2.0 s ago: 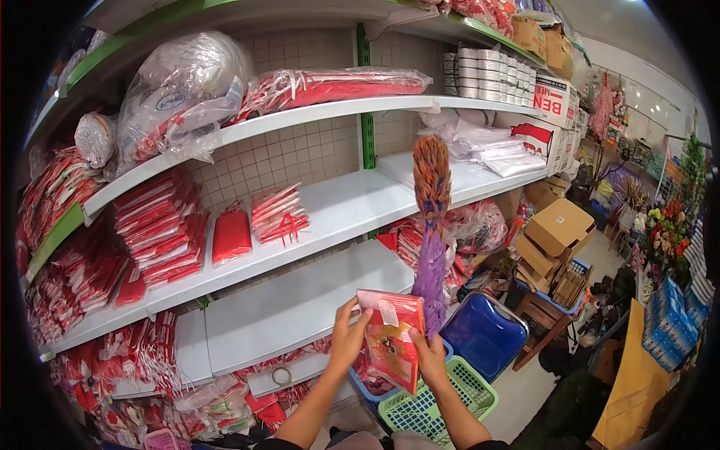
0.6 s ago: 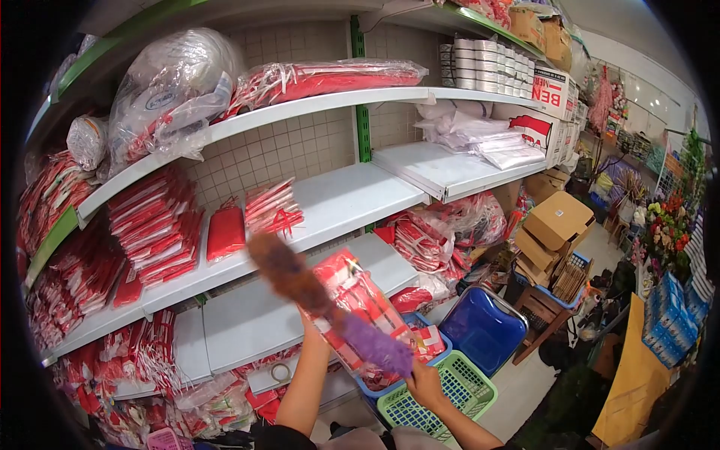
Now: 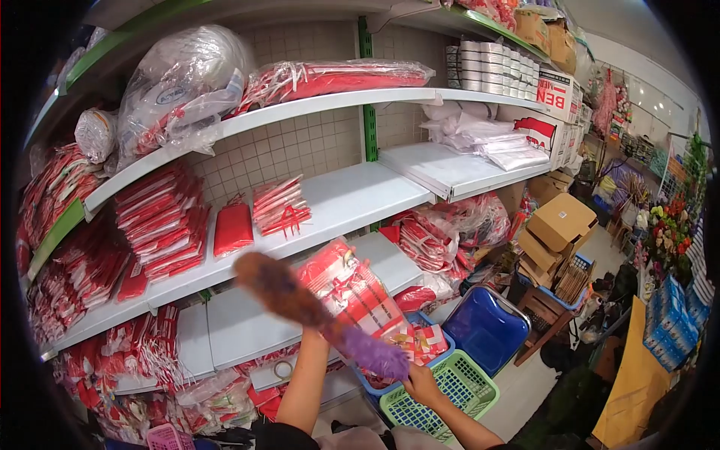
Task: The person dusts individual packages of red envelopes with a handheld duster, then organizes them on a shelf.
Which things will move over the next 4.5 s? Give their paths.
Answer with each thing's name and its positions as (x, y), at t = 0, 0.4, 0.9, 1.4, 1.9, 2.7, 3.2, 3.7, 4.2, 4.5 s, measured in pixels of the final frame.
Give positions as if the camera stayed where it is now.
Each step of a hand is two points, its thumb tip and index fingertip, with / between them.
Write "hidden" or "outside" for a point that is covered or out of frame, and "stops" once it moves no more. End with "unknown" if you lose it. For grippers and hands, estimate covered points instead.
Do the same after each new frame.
purple and brown feather duster: (343, 335) (334, 323) (359, 226) (348, 198) (354, 203) stops
red and white plastic packet: (353, 298) (345, 296) (304, 295) (271, 274) (282, 271) (268, 171) (275, 189) stops
left hand: (292, 274)/(334, 257) (284, 271)/(324, 250) (245, 269)/(273, 248) (216, 252)/(239, 236) (220, 232)/(243, 217) (249, 185)/(245, 175) (253, 183)/(250, 187) (267, 197)/(261, 184) (333, 282)/(338, 272) (376, 338)/(379, 329)
right hand: (403, 373)/(404, 366) (395, 369)/(394, 360) (377, 296)/(380, 286) (355, 227)/(354, 203) (290, 256)/(288, 236) (280, 147)/(288, 139) (285, 185)/(283, 178) (286, 199)/(282, 183) (355, 298)/(353, 287) (400, 348)/(402, 341)

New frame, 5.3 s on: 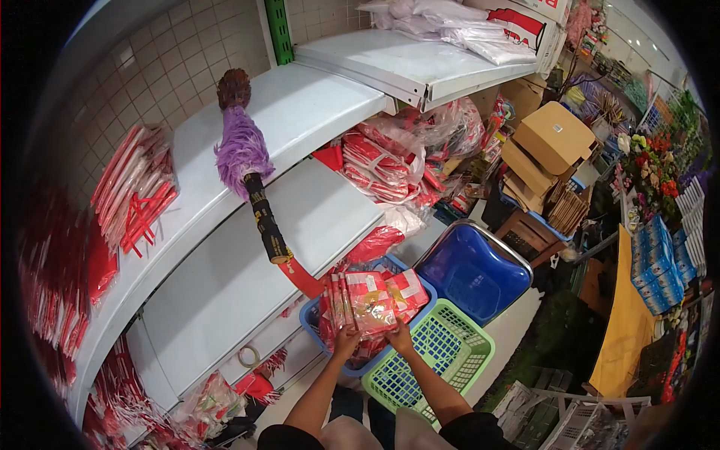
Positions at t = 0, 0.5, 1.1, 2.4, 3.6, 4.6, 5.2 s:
purple and brown feather duster: (244, 157) (244, 157) (244, 157) (235, 143) (311, 293) (274, 346) (286, 328)
red and white plastic packet: (370, 301) (368, 302) (355, 325) (175, 336) (240, 362) (188, 326) (244, 333)
left hand: (361, 332)/(355, 326) (356, 324)/(351, 310) (307, 316)/(330, 306) (147, 357)/(154, 324) (201, 360)/(226, 339) (143, 343)/(151, 311) (186, 340)/(209, 333)
right hand: (385, 331)/(398, 314) (391, 327)/(387, 329) (402, 309)/(392, 303) (239, 192)/(262, 198) (371, 412)/(381, 405) (362, 422)/(373, 416) (377, 415)/(390, 411)

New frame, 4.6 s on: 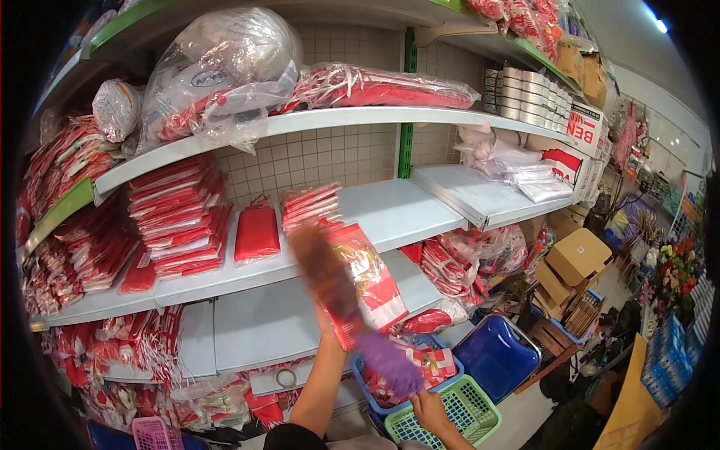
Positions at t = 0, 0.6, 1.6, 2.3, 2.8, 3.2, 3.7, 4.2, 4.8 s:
purple and brown feather duster: (366, 337) (382, 325) (462, 287) (345, 306) (365, 348) (394, 302) (369, 332) (405, 305) (410, 276)
red and white plastic packet: (362, 283) (387, 298) (403, 319) (404, 327) (377, 300) (370, 313) (380, 307) hidden hidden
left hand: (317, 285)/(341, 270) (344, 296)/(369, 292) (367, 310)/(388, 304) (377, 328)/(399, 325) (341, 309)/(377, 299) (341, 316)/(377, 307) (341, 308)/(379, 298) unknown
right hand: (409, 394)/(415, 396) (423, 386)/(430, 391) (445, 362)/(436, 360) (383, 373)/(400, 356) (408, 400)/(413, 398) (415, 377)/(414, 374) (414, 393)/(413, 404) (423, 381)/(423, 383) (422, 356)/(421, 354)

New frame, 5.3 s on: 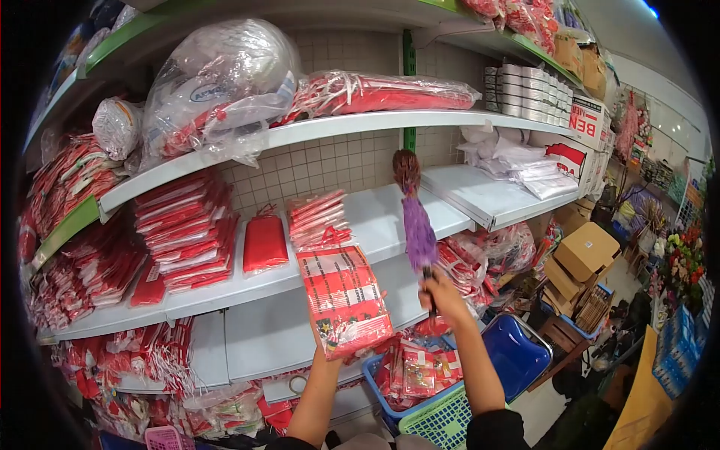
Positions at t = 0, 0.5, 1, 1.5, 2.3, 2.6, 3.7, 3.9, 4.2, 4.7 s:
purple and brown feather duster: (416, 225) (398, 223) stops
red and white plastic packet: hidden hidden (369, 254) (335, 176) (309, 197) (308, 197) (315, 196) stops
right hand: (422, 282)/(423, 280) (413, 267)/(428, 245) (388, 304)/(392, 269) (351, 179)/(350, 162) (328, 190)/(328, 188) (327, 189)/(330, 182) (443, 362)/(443, 358) (439, 384)/(438, 379) (429, 389)/(434, 380) (430, 387)/(432, 383)

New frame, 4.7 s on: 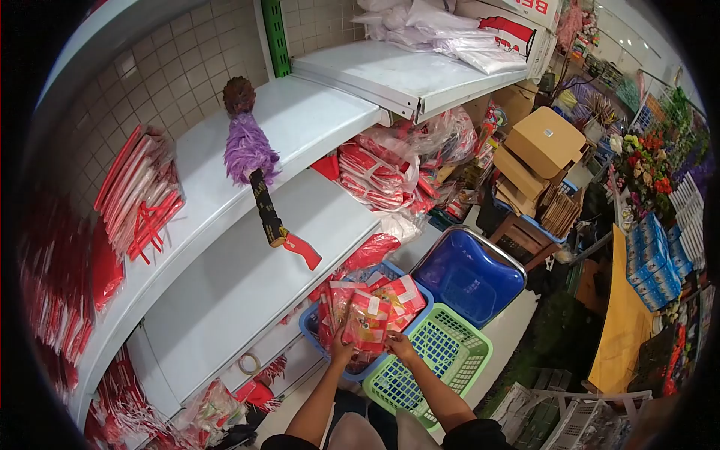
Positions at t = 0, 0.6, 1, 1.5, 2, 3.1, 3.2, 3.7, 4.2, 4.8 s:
purple and brown feather duster: (250, 154) (250, 154) (250, 154) (250, 154) (250, 154) (288, 298) (265, 351) (295, 290) (276, 368) (275, 343)
red and white plastic packet: (367, 321) (374, 328) (351, 320) (272, 336) (214, 351) (224, 348) (233, 321) (230, 361) (222, 315) (212, 322)
left hand: (354, 340)/(346, 327) (343, 333)/(348, 313) (338, 336)/(330, 308) (246, 329)/(266, 303) (181, 333)/(200, 310) (193, 337)/(214, 315) (204, 339)/(223, 321) (201, 339)/(228, 327) (190, 332)/(202, 307) (172, 344)/(182, 322)
right hand: (383, 339)/(385, 331) (422, 311)/(411, 309) (409, 325)/(399, 302) (324, 353)/(325, 313) (311, 199)/(297, 219) (369, 385)/(375, 372) (373, 396)/(382, 384) (373, 388)/(380, 367) (385, 409)/(387, 392) (385, 400)/(386, 387)

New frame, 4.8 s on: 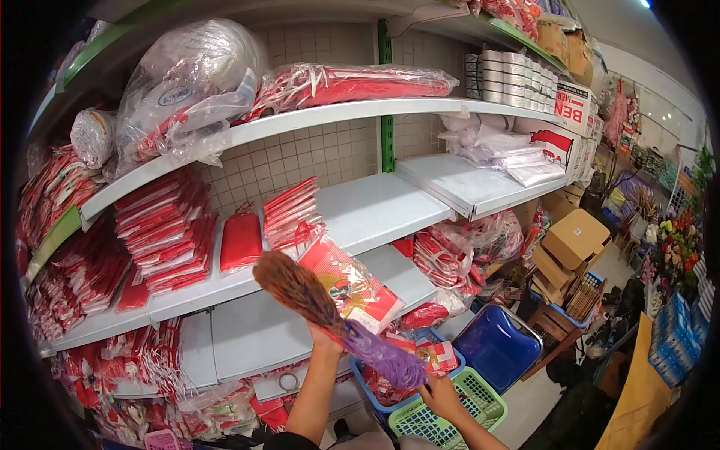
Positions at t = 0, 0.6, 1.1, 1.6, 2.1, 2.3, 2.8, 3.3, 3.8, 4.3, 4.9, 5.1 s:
purple and brown feather duster: (354, 335) (352, 335) (437, 270) (417, 257) (355, 323) (397, 306) (348, 323) (359, 325) (378, 296) (343, 327) (376, 215) (360, 217)
red and white plastic packet: (347, 288) (343, 289) (368, 311) (403, 308) (366, 306) (352, 305) (365, 302) (357, 297) (348, 292) (338, 287) (296, 286) (289, 281)
left hand: (301, 300)/(322, 286) (299, 300)/(324, 287) (338, 303)/(362, 298) (359, 311)/(377, 313) (334, 308)/(373, 295) (331, 306)/(364, 292) (337, 310)/(371, 297) unknown
right hand: (420, 383)/(422, 377) (414, 380)/(418, 371) (428, 346)/(426, 353) (410, 343)/(421, 329) (403, 381)/(407, 366) (414, 376)/(418, 365) (403, 377)/(403, 371) (406, 382)/(405, 378) (402, 366)/(402, 361) (400, 375)/(399, 361) (384, 250)/(392, 229) (362, 256)/(378, 226)

